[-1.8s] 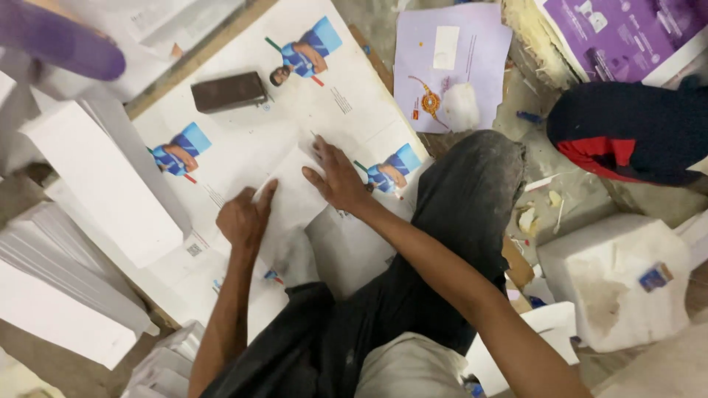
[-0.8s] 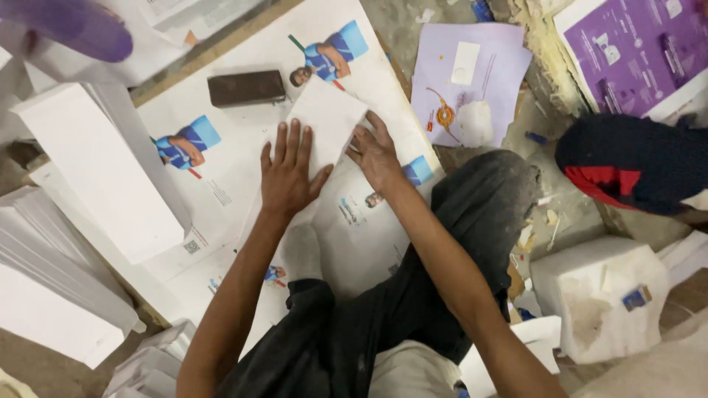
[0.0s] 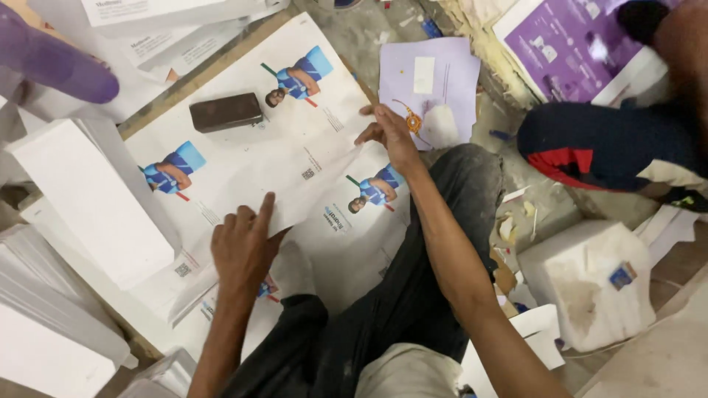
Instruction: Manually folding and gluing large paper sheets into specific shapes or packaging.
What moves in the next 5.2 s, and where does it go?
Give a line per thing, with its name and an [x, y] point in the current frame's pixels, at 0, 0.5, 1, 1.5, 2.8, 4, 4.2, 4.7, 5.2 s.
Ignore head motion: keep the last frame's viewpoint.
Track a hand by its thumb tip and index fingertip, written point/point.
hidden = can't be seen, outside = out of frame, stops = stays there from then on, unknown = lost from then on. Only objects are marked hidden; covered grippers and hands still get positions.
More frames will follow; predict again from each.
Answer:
stack of white envelopes: [277, 216] [254, 222] [246, 208] [247, 214] [274, 210] outside outside outside outside
stack of white envelopes: [97, 199] [97, 199] [97, 199] [97, 199] [97, 199] [97, 199] [97, 199] [114, 137] [131, 139]
left hand: [290, 225]/[270, 191] [192, 234]/[197, 233] [258, 198]/[252, 184] [254, 220]/[253, 195] [222, 247]/[218, 229] outside outside [125, 160]/[84, 165] [175, 166]/[142, 171]
right hand: [375, 110]/[359, 114] [331, 153]/[298, 166] [289, 241]/[283, 207] [288, 231]/[271, 214] [318, 214]/[322, 187] outside outside [344, 124]/[341, 124] [328, 203]/[331, 188]

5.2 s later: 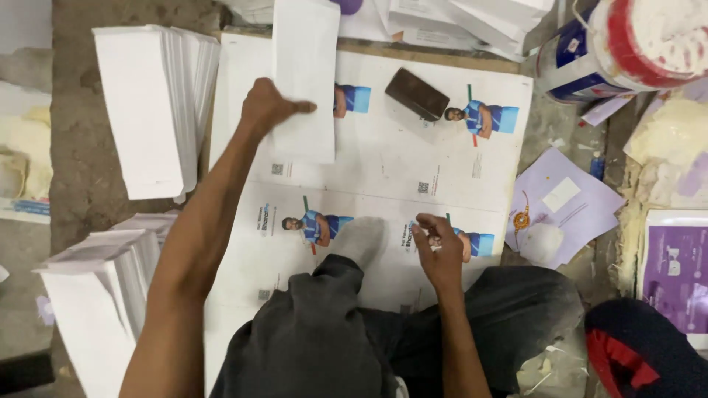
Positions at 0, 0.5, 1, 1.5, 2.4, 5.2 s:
stack of white envelopes: [305, 80] [375, 181] [325, 186] [367, 210] [362, 225] [272, 207]
left hand: [309, 118]/[276, 103] [308, 199]/[303, 157] [401, 214]/[418, 177] [362, 226]/[366, 200] [314, 230]/[352, 200] unknown
right hand: [412, 229]/[419, 218] [452, 226]/[465, 205] [389, 263]/[384, 246] [433, 231]/[432, 208] [435, 225]/[439, 205] [383, 234]/[373, 237]

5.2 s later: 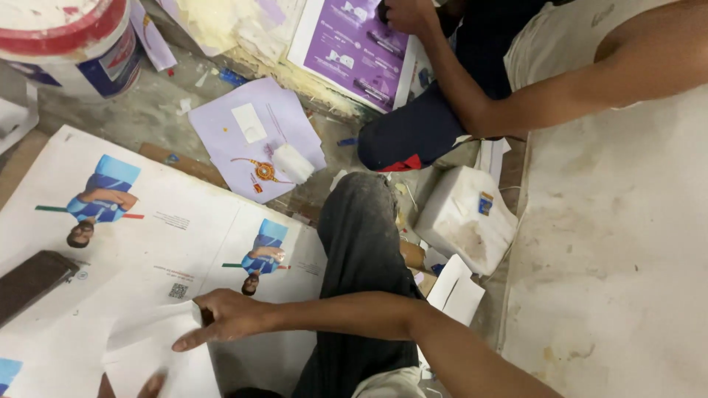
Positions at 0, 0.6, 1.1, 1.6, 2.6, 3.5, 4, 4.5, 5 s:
stack of white envelopes: [164, 359] [182, 363] [146, 360] [184, 308] [174, 306] [166, 318] [199, 279] [173, 324] [162, 330]
small white sponge block: [292, 164] [292, 164] [292, 164] [292, 164] [292, 164] [276, 160] [217, 218] [199, 236] [191, 246]
right hand: [181, 352]/[200, 336] [200, 326]/[194, 302] [212, 323]/[202, 290] [208, 268]/[224, 222] [238, 223]/[251, 188] [289, 152]/[289, 147] [233, 222]/[239, 191] [224, 238]/[217, 213] [210, 254]/[206, 231]

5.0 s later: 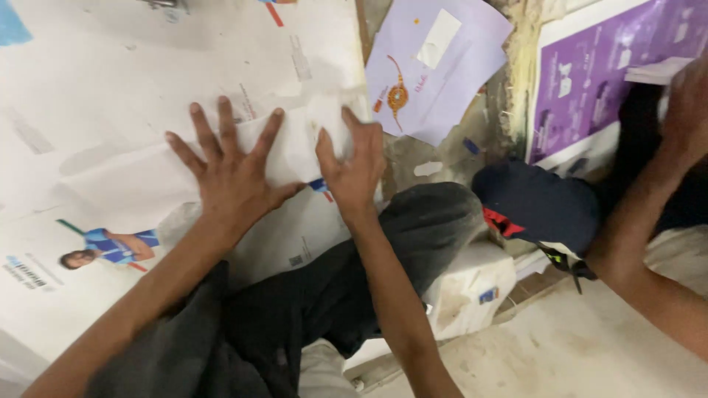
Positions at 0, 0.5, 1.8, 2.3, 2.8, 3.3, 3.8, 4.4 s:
stack of white envelopes: [205, 171] [204, 173] [186, 141] [186, 139] [204, 148] [199, 150] [249, 152] [195, 169]
small white sponge block: [330, 124] [374, 158] [319, 97] [334, 152] [423, 114] stops
left hand: [309, 187]/[283, 114] [299, 183]/[273, 105] [287, 169]/[258, 76] [283, 177]/[247, 83] [286, 178]/[252, 87] [280, 185]/[252, 97] [218, 178]/[205, 120] [172, 195]/[160, 151]
right hand: [327, 144]/[349, 121] [370, 99]/[392, 76] [324, 115]/[347, 85] [343, 154]/[382, 133] [373, 138]/[408, 98] [318, 166]/[334, 97] [431, 231]/[453, 230] [228, 229]/[237, 190]

